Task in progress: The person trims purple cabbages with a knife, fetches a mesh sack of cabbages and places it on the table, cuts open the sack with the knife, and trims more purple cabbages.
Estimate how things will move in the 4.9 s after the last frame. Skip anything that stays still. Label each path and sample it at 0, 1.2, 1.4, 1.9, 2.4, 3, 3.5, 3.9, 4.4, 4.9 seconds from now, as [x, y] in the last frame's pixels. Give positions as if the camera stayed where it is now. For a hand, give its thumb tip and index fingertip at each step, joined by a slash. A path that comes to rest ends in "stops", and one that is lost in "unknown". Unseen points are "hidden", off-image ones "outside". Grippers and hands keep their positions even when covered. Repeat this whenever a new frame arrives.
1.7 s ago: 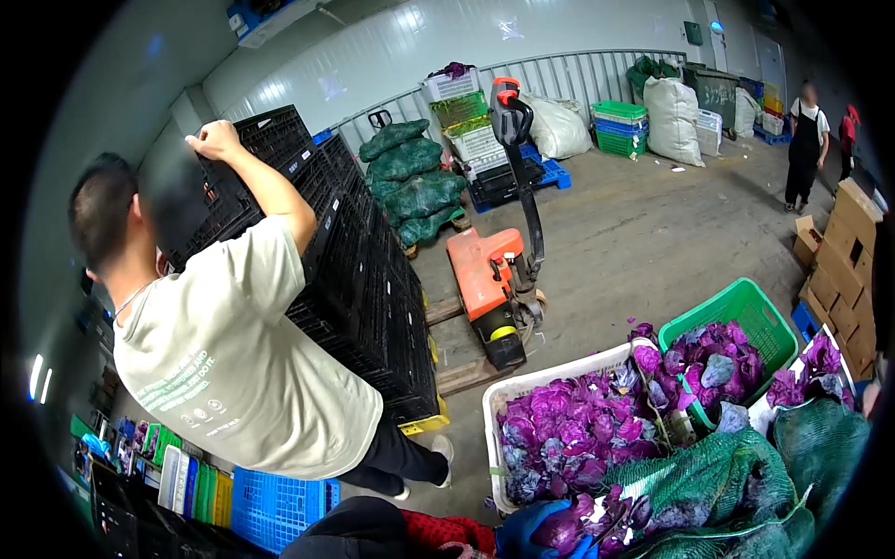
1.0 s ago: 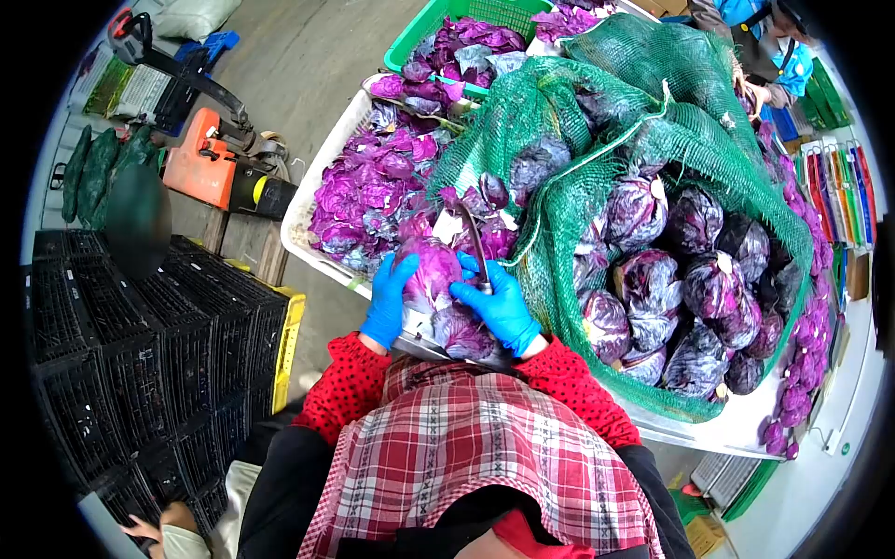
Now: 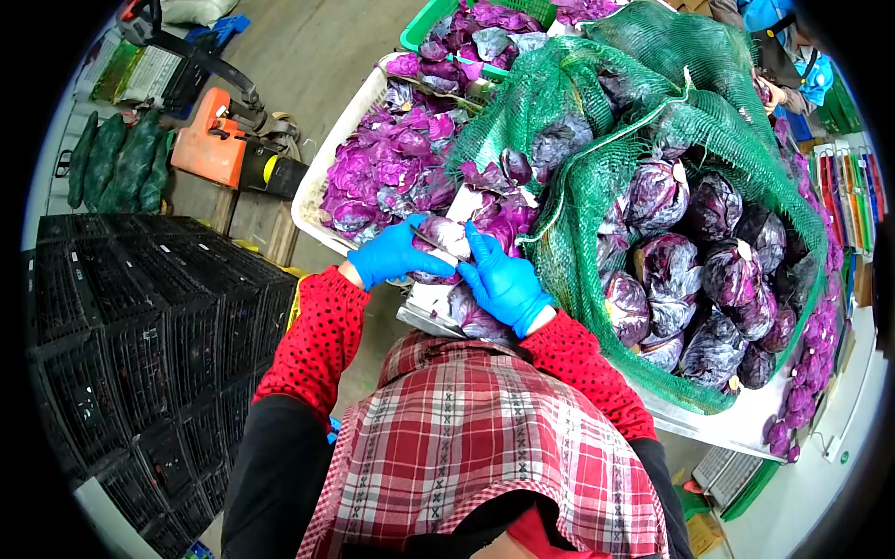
purple cabbage: [441, 245] [433, 270] [417, 277] [422, 265] [422, 260] [438, 284] [441, 288] [442, 313] [438, 317] [444, 343]
curved knife: [442, 247] [465, 224] [489, 183] [485, 215] [473, 212] [482, 196] [513, 190] [483, 273] [500, 227] [470, 304]
left hand: [454, 273]/[452, 228] [432, 263]/[424, 243] [393, 278]/[402, 243] [430, 291]/[393, 219] [445, 299]/[389, 221] [421, 303]/[425, 226] [403, 294]/[431, 235] [419, 309]/[449, 259] [424, 317]/[451, 263] [442, 336]/[459, 292]
right hand: [460, 268]/[472, 223] [467, 258]/[472, 256] [486, 217]/[488, 209] [458, 263]/[475, 247] [470, 264]/[479, 270] [486, 266]/[487, 253] [510, 237]/[509, 221] [488, 305]/[493, 285] [508, 259]/[513, 242] [491, 336]/[480, 309]

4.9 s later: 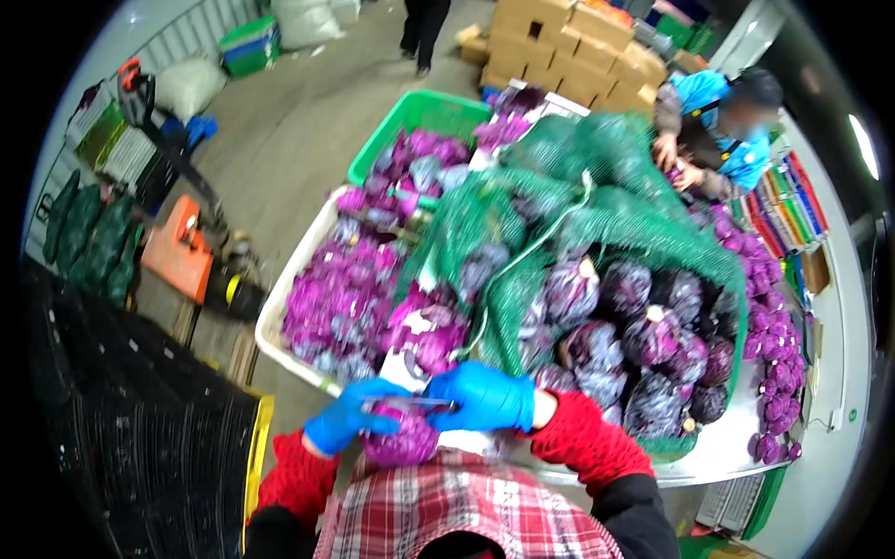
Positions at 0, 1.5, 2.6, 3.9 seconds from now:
purple cabbage: [400, 435] [419, 388] [410, 381] [385, 379]
curved knife: [417, 402] [449, 361] [438, 344] [409, 371]
left hand: [398, 429]/[408, 396] [427, 410]/[396, 363] [417, 409]/[396, 353] [407, 398]/[369, 367]
right hand: [437, 425]/[425, 406] [424, 399]/[441, 367] [425, 366]/[429, 353] [396, 384]/[403, 352]

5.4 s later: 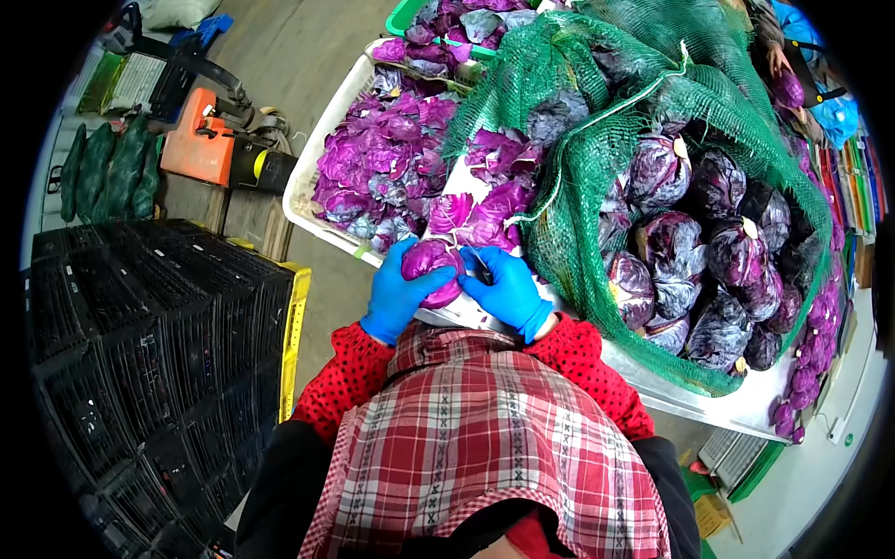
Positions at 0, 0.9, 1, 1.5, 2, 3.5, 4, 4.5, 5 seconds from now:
purple cabbage: [432, 271] [424, 279] [420, 270] [421, 255] [424, 246] [440, 286] [455, 325] [469, 335] [478, 349]
curved knife: [478, 263] [509, 190] [503, 225] [449, 227] [444, 244] [473, 259] [469, 286] [478, 283] [514, 298]
left hand: [449, 273]/[422, 240] [448, 316]/[401, 231] [448, 307]/[397, 226] [443, 269]/[396, 215] [432, 252]/[393, 212] [456, 312]/[410, 224] [462, 373]/[451, 262] [464, 404]/[472, 262] [482, 411]/[487, 297]
right hand: [460, 283]/[463, 257] [498, 234]/[492, 229] [477, 249]/[474, 239] [464, 274]/[471, 225] [472, 272]/[473, 231] [494, 291]/[495, 270] [498, 330]/[490, 305] [501, 328]/[505, 304] [523, 325]/[530, 315]

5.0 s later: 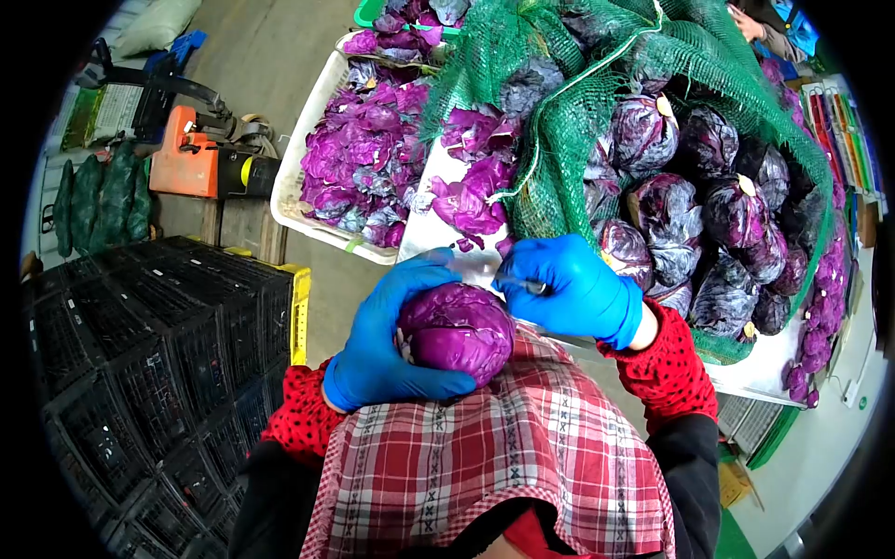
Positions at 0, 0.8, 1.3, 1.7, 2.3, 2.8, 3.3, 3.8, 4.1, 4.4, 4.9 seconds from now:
purple cabbage: [456, 334] [473, 344] [449, 294] [443, 305] [458, 313] [431, 314] [505, 355] [607, 401] [659, 415] [708, 464] [709, 433]
curved knife: [492, 277] [474, 290] [478, 270] [552, 231] [476, 242] [518, 222] [493, 301] [566, 300] [615, 296] [635, 328] [676, 375]
left hand: [466, 398]/[460, 279] [492, 395]/[485, 287] [411, 285]/[427, 261] [391, 293]/[419, 267] [435, 331]/[420, 258] [343, 287]/[432, 252] [430, 297]/[485, 266] [511, 360]/[536, 288] [543, 395]/[575, 310] [587, 422]/[607, 338] [578, 352]/[612, 319]
right hand: [504, 305]/[512, 294] [507, 315]/[513, 299] [475, 321]/[488, 255] [541, 233]/[546, 218] [486, 317]/[478, 273] [493, 287]/[496, 187] [525, 345]/[515, 305] [563, 368]/[579, 341] [613, 381]/[615, 357] [637, 389]/[635, 366] [659, 420]/[656, 337]

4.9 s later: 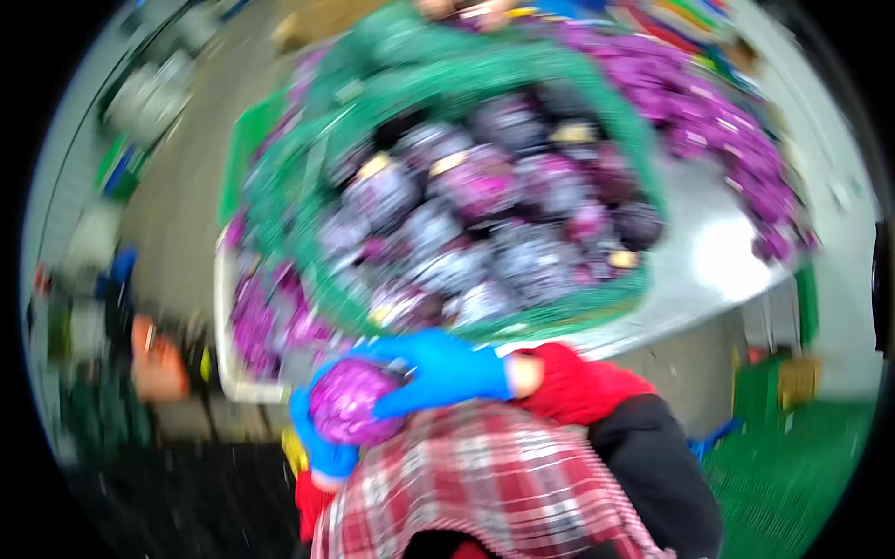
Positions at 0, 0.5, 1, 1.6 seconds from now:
purple cabbage: [355, 401] [696, 285] [641, 233] [641, 233]
curved knife: [396, 369] [668, 331] [523, 301] [436, 333]
left hand: [292, 385]/[343, 355] [493, 362]/[477, 336] [391, 309]/[367, 255] [347, 255]/[329, 203]
right hand: [381, 412]/[353, 350] [709, 307]/[687, 287] [507, 266]/[497, 250] [428, 369]/[427, 351]

